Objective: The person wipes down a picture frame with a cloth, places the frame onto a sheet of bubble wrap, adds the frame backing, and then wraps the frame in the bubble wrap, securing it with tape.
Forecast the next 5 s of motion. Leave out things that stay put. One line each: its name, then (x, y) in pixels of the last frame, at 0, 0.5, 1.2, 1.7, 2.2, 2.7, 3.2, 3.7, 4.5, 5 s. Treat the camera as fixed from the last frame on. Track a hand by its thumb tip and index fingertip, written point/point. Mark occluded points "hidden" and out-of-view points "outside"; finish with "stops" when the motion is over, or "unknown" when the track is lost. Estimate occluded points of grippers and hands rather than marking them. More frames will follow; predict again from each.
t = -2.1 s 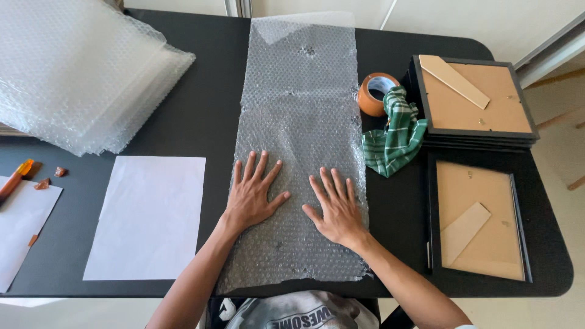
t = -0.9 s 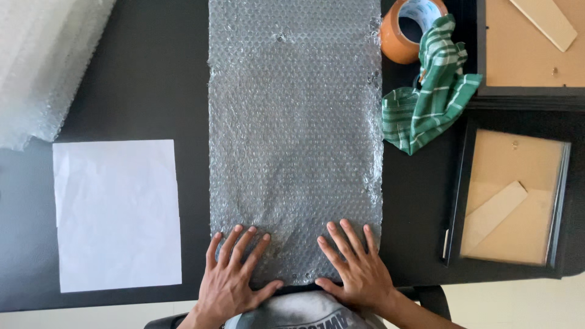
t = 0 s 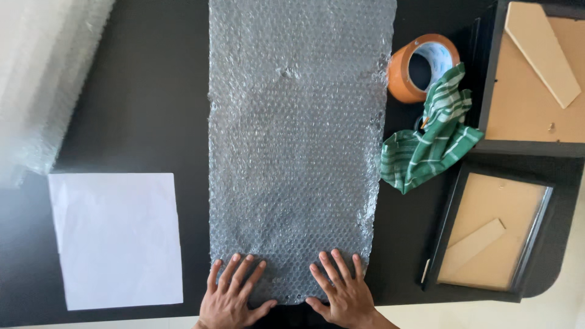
black picture frame: (489, 232) (489, 232) (489, 232) (489, 232) (489, 232) (489, 232) (489, 232) (480, 234) outside outside
left hand: (276, 303)/(263, 264) (279, 306)/(267, 271) (277, 306)/(266, 268) (263, 303)/(260, 286) (266, 298)/(261, 274) (358, 286)/(340, 250) (341, 275)/(344, 247) (449, 245)/(437, 220) outside outside
right hand: (306, 301)/(312, 266) (307, 301)/(313, 269) (308, 306)/(313, 273) (308, 310)/(317, 280) outside/(327, 291) (362, 328)/(366, 292) (388, 325)/(387, 298) (515, 262)/(522, 258) outside outside/(448, 312)

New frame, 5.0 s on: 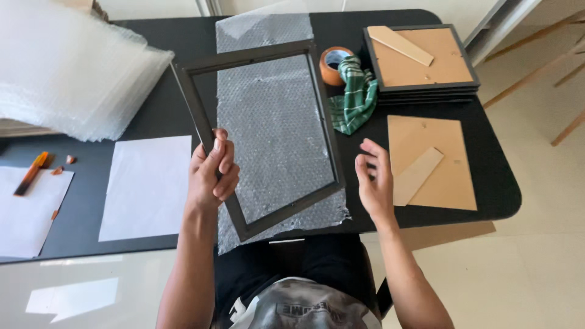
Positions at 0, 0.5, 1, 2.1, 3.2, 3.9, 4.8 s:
black picture frame: (262, 140) (277, 153) stops
left hand: (218, 139)/(226, 138) (233, 151)/(231, 147) (234, 154)/(228, 147) (239, 154)/(231, 149) (237, 157)/(229, 150) (235, 157)/(225, 152) (236, 168)/(228, 168)
right hand: (358, 158)/(367, 143) (324, 158)/(323, 153) (317, 162)/(326, 157) (317, 160)/(324, 154) (334, 172)/(336, 168) (326, 166)/(329, 162) (315, 171)/(325, 170)

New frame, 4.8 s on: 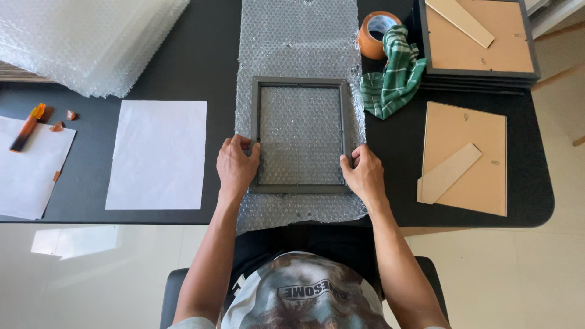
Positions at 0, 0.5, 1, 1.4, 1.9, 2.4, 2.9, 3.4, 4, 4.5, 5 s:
clear glass pane: (464, 157) (464, 157) (457, 160) (470, 159) (392, 135) (300, 137) stops
left hand: (257, 147)/(248, 145) (369, 154)/(367, 151) (419, 162)/(412, 151) (433, 150)/(431, 137) (346, 139)/(347, 122) (253, 144)/(250, 130) (256, 144)/(254, 131) (258, 146)/(255, 131) (259, 149)/(255, 133) (295, 161)/(292, 145) (413, 173)/(412, 158)
right hand: (342, 159)/(353, 158) (437, 171)/(444, 170) (490, 184)/(500, 186) (502, 191)/(504, 189) (435, 180)/(438, 169) (344, 162)/(346, 149) (343, 161)/(344, 149) (338, 164)/(345, 151) (335, 171)/(342, 153) (343, 171)/(347, 155) (473, 173)/(487, 163)

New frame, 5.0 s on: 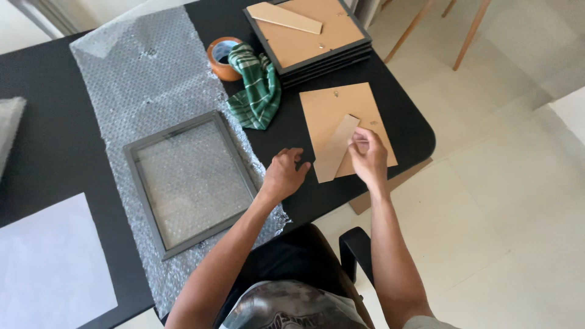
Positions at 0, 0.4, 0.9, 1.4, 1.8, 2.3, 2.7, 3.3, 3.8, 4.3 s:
brown backing board with stand: (346, 130) (345, 130) (355, 131) (340, 133) (293, 148) (243, 167) (198, 187) (185, 187) (184, 185) (180, 185)
left hand: (307, 165)/(301, 153) (328, 144)/(311, 132) (323, 142)/(320, 137) (297, 146)/(297, 169) (247, 160)/(252, 161) (196, 186)/(198, 181) (149, 217)/(148, 203) (136, 214)/(136, 202) (136, 210)/(136, 199) (147, 213)/(141, 200)
right hand: (351, 142)/(357, 129) (379, 143)/(393, 133) (397, 139)/(395, 140) (388, 143)/(383, 142) (346, 151)/(343, 145) (294, 173)/(296, 154) (246, 189)/(251, 163) (226, 184)/(234, 168) (223, 185)/(235, 168) (230, 182)/(234, 163)

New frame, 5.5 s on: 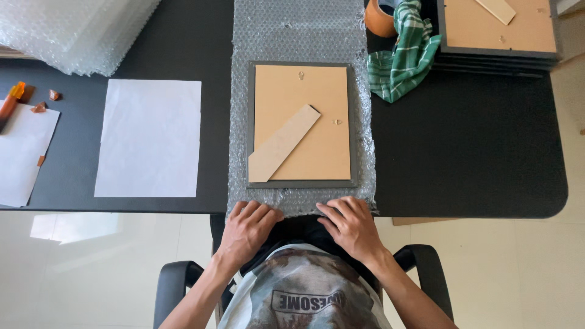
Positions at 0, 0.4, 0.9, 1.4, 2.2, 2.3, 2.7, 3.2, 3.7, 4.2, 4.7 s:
left hand: (280, 216)/(276, 221) (279, 186)/(275, 186) (268, 158)/(269, 153) (297, 185)/(292, 176) (297, 195)/(294, 171) (293, 196)/(292, 174) (255, 194)/(262, 176) (244, 192)/(241, 175) (246, 184)/(239, 181) (252, 174)/(244, 159) (256, 165)/(258, 157)
right hand: (320, 218)/(318, 207) (328, 189)/(326, 187) (325, 170)/(327, 160) (323, 170)/(325, 169) (317, 186)/(323, 168) (319, 193)/(324, 167) (333, 190)/(326, 165) (348, 193)/(352, 175) (355, 185)/(353, 173) (349, 178)/(351, 165) (314, 185)/(316, 173)

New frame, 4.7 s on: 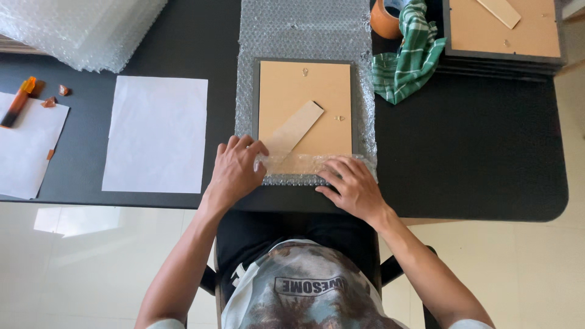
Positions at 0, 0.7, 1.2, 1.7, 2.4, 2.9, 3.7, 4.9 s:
long bubble wrap sheet: (306, 87) (306, 62) (309, 59) (305, 61) (295, 81) (297, 86) (295, 89) (305, 57)
black picture frame: (305, 120) (306, 121) (313, 117) (312, 121) (308, 147) (309, 153) (307, 156) (308, 74)
brown backing board with stand: (305, 118) (306, 120) (313, 116) (312, 120) (308, 144) (309, 152) (307, 153) (308, 77)
left hand: (262, 166)/(264, 158) (247, 111)/(245, 117) (272, 115)/(255, 125) (270, 119)/(256, 124) (224, 114)/(208, 125) (274, 90)/(263, 85) (262, 113)/(265, 114) (261, 104)/(254, 96)
right hand: (318, 186)/(321, 175) (317, 187)/(321, 174) (319, 183)/(325, 170) (324, 187)/(328, 171) (346, 186)/(330, 184) (339, 197)/(332, 196) (355, 199)/(339, 186) (359, 37)/(338, 15)

